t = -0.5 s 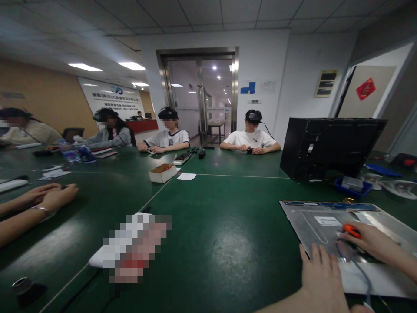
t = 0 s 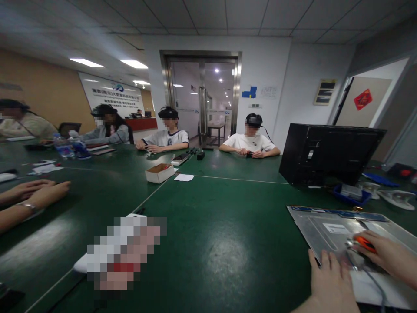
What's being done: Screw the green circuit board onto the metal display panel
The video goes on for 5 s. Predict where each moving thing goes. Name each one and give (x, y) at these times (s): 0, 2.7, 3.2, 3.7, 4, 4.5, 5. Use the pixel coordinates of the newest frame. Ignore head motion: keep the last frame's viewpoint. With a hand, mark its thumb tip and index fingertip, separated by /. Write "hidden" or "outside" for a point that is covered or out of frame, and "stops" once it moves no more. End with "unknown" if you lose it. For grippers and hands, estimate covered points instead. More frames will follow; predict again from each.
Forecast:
metal display panel: (371, 256) hidden (324, 268) (292, 273) (265, 276) (243, 279) (233, 279)
orange and black screwdriver: (365, 244) hidden hidden (291, 301) (351, 284) (329, 310) (305, 302)
left hand: outside/(345, 261) (303, 290)/(297, 281) (288, 247)/(280, 238) (250, 258)/(247, 235) (230, 261)/(231, 237) (203, 250)/(210, 235) (196, 246)/(203, 235)

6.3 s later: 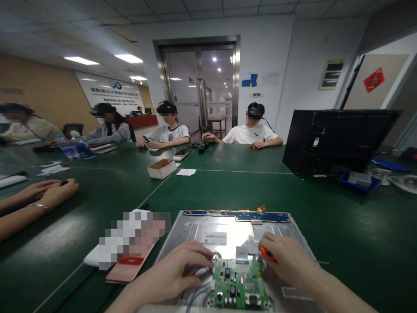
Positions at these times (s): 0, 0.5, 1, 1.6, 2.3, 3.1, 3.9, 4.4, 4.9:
green circuit board: (238, 283) (237, 283) (236, 283) (237, 283) (238, 284) (238, 284) (237, 282) (238, 247) (237, 271)
orange and black screwdriver: (267, 254) (226, 237) (233, 235) (267, 247) (270, 246) (268, 272) (272, 280) (269, 252) (274, 273)
left hand: (198, 285)/(214, 271) (206, 270)/(212, 276) (202, 262)/(205, 271) (202, 279)/(211, 286) (200, 272)/(208, 282) (209, 237)/(211, 237) (216, 269)/(221, 262) (216, 260)/(214, 267) (219, 262)/(221, 262)
right hand: (271, 257)/(261, 258) (226, 241)/(224, 241) (232, 238)/(226, 236) (263, 247)/(251, 242) (265, 246)/(255, 244) (271, 284)/(251, 270) (274, 284)/(255, 278) (257, 251)/(263, 264) (269, 277)/(267, 285)

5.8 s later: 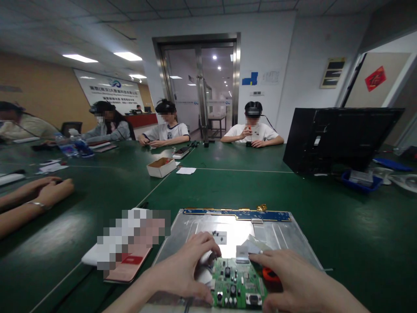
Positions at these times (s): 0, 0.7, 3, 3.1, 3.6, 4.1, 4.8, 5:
green circuit board: (238, 283) (247, 280) (264, 280) stops
orange and black screwdriver: (270, 275) (299, 231) hidden (323, 259) (268, 222) stops
small black screw: hidden hidden (234, 229) (234, 229) (237, 240) (241, 254) (241, 257) (241, 257)
left hand: (216, 310)/(220, 262) (221, 309)/(232, 263) (231, 236)/(236, 233) (230, 234)/(236, 233) (233, 241)/(236, 238) (241, 258)/(242, 252) (240, 263)/(243, 254) (239, 262)/(242, 255)
right hand: outside/(247, 261) (279, 234)/(271, 227) unknown

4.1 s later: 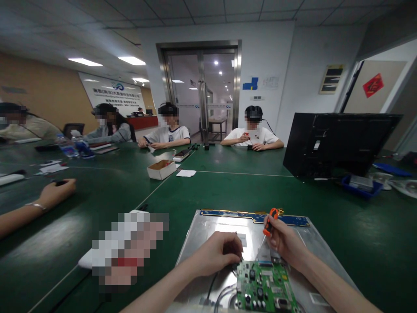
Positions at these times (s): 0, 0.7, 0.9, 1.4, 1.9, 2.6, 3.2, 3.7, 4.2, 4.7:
orange and black screwdriver: (270, 225) (269, 226) (269, 226) (269, 226) (268, 226) (268, 227) (262, 227) (257, 227) (257, 235) (253, 236)

